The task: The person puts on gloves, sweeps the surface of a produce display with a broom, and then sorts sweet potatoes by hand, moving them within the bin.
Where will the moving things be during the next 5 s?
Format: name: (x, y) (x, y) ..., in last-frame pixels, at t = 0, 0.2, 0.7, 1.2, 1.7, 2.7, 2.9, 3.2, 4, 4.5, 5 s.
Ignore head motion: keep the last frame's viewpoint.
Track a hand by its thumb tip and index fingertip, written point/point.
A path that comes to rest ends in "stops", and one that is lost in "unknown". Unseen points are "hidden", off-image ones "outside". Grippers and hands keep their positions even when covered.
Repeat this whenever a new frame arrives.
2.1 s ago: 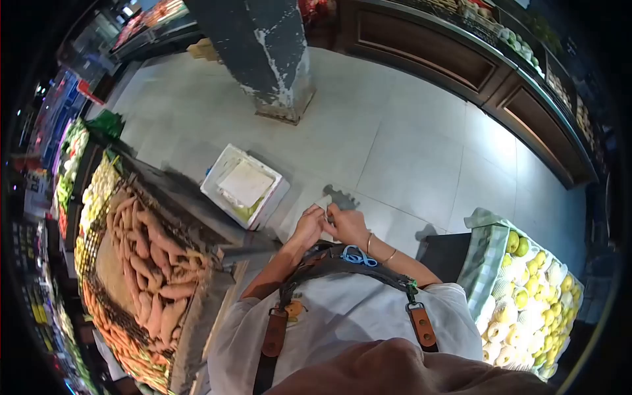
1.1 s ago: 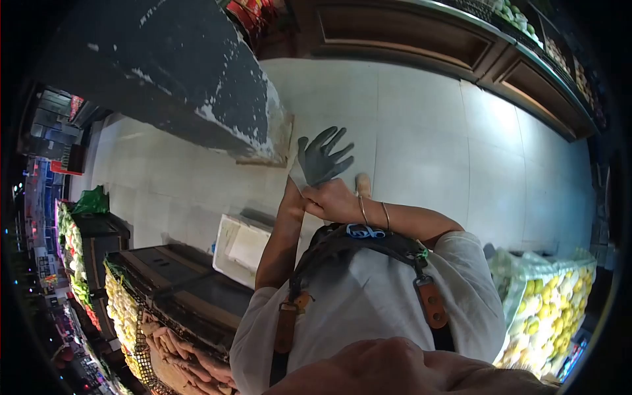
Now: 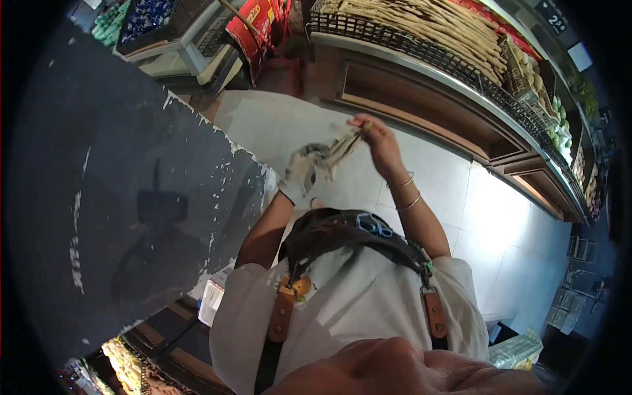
left hand: (320, 159)/(325, 150) (299, 124)/(304, 117) (286, 41)/(286, 39) (251, 19)/(259, 25) (248, 50)/(253, 51) (276, 54)/(276, 60) (280, 58)/(279, 59) (289, 55)/(287, 49) (298, 63)/(299, 61) (298, 60)/(299, 60) (248, 52)/(249, 51)
right hand: (365, 124)/(356, 116) (362, 89)/(353, 83) (297, 43)/(293, 33) (308, 8)/(298, 11) (259, 38)/(257, 39) (291, 71)/(287, 70) (278, 62)/(273, 62) (280, 49)/(278, 51) (272, 45)/(270, 45) (262, 50)/(258, 45) (265, 50)/(261, 47)

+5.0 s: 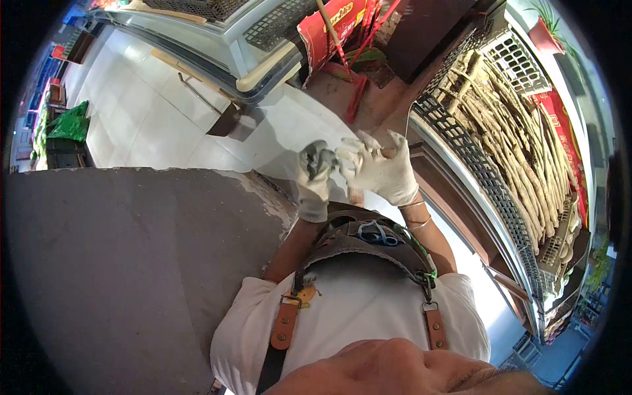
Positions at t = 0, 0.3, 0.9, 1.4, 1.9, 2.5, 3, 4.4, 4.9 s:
red broom with wooden handle: (341, 51) (341, 51) (341, 51) (341, 51) (341, 51) (341, 51) (341, 51) (329, 24) (303, 60)
left hand: (324, 157)/(326, 149) (335, 162)/(333, 167) (334, 159)/(328, 142) (364, 188)/(363, 170) (372, 204)/(375, 195) (322, 164)/(324, 155) (239, 115)/(247, 108) (319, 80)/(314, 83) (326, 184)/(317, 187)
right hand: (349, 169)/(346, 154) (358, 182)/(346, 171) (418, 135)/(384, 124) (346, 150)/(342, 134) (364, 136)/(355, 144) (294, 114)/(296, 105) (249, 109)/(241, 86) outside (290, 34)/(291, 36)

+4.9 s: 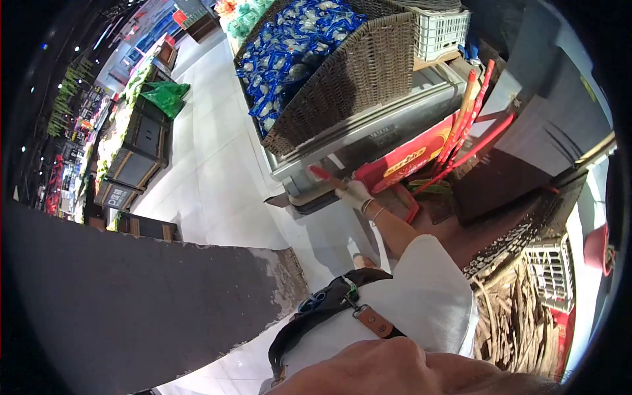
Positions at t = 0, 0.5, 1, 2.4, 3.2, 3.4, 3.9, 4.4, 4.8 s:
red broom with wooden handle: (357, 194) (304, 265) (294, 247) (319, 238) (313, 251) (310, 293) (359, 347) outside outside
blue and white work gloves: (470, 51) (470, 51) (470, 51) (468, 47) (329, 129) (250, 242) outside outside outside
left hand: (310, 318)/(306, 314) (270, 304)/(263, 296) (274, 240)/(275, 245) (328, 220)/(327, 218) (305, 268)/(301, 265) (295, 322)/(293, 321) outside outside outside
right hand: (337, 188)/(339, 188) (278, 292)/(280, 286) (319, 240)/(314, 226) (473, 58)/(475, 57) (353, 77)/(346, 72) (260, 229)/(254, 223) (269, 394)/outside outside outside

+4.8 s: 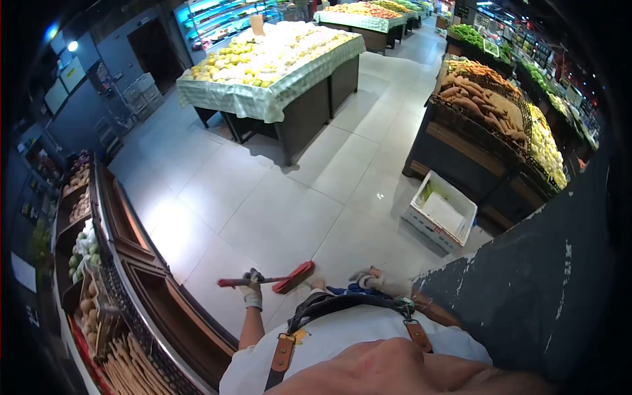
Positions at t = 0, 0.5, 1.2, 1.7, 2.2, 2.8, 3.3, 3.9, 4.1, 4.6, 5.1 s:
red broom with wooden handle: (267, 280) (267, 214) (361, 149) (447, 100) (482, 109) (522, 73) (507, 65) (503, 59) (506, 64) (507, 70) (513, 70)
left hand: (254, 269)/(252, 275) (264, 191)/(262, 197) (368, 134)/(364, 138) (451, 66)/(447, 77) (417, 42)/(423, 44) (430, 53)/(433, 57) (394, 94)/(391, 96) (406, 85)/(403, 87) (420, 82)/(418, 85) (466, 68)/(474, 66) (507, 83)/(509, 85)
right hand: (360, 278)/(353, 276) (363, 245)/(363, 247) (418, 202)/(418, 206) (457, 152)/(461, 154) (478, 106)/(481, 111) (531, 66)/(532, 68) (523, 50)/(523, 54) (513, 38)/(513, 42) (517, 45)/(517, 49) (516, 61)/(514, 64) (520, 55)/(515, 57)

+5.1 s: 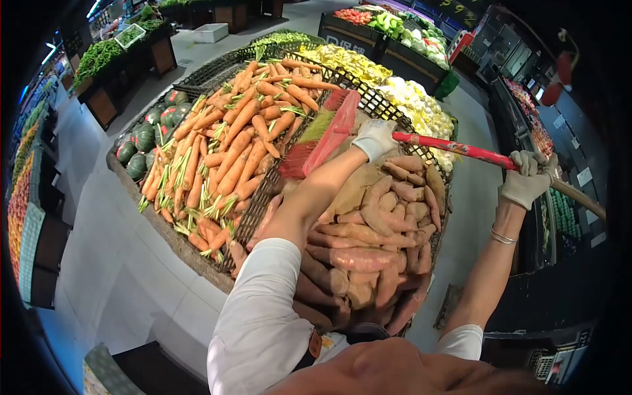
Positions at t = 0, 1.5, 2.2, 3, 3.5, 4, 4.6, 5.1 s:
red broom with wooden handle: (484, 155) (453, 123) (460, 141) (467, 131) (454, 162) (458, 185) (459, 185) (474, 218)
left hand: (398, 142)/(392, 133) (390, 124)/(383, 123) (398, 134)/(393, 133) (397, 143)/(393, 142) (384, 170)/(380, 169) (386, 156)/(381, 156) (389, 147)/(383, 146) (416, 182)/(411, 177)
right hand: (556, 156)/(541, 161) (518, 121)/(507, 123) (523, 136)/(515, 142) (530, 107)/(527, 118) (512, 142)/(505, 150) (507, 190)/(498, 191) (512, 201)/(502, 201) (529, 241)/(519, 248)

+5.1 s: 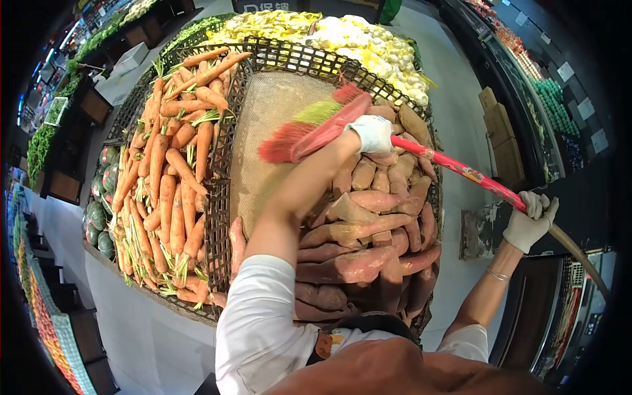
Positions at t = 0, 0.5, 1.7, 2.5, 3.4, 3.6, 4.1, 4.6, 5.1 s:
red broom with wooden handle: (479, 178) (450, 148) (447, 175) (459, 247) (459, 306) (515, 217) (500, 188) (446, 125) (497, 205)
left hand: (390, 145)/(381, 139) (353, 118)/(348, 117) (348, 131)/(342, 127) (360, 190)/(353, 185) (363, 216)/(346, 218) (372, 139)/(363, 130) (389, 176)/(378, 171) (341, 98)/(337, 96) (391, 168)/(379, 160)
right hand: (554, 196)/(543, 208) (506, 154)/(493, 148) (525, 189)/(511, 207) (573, 304)/(537, 335) unknown

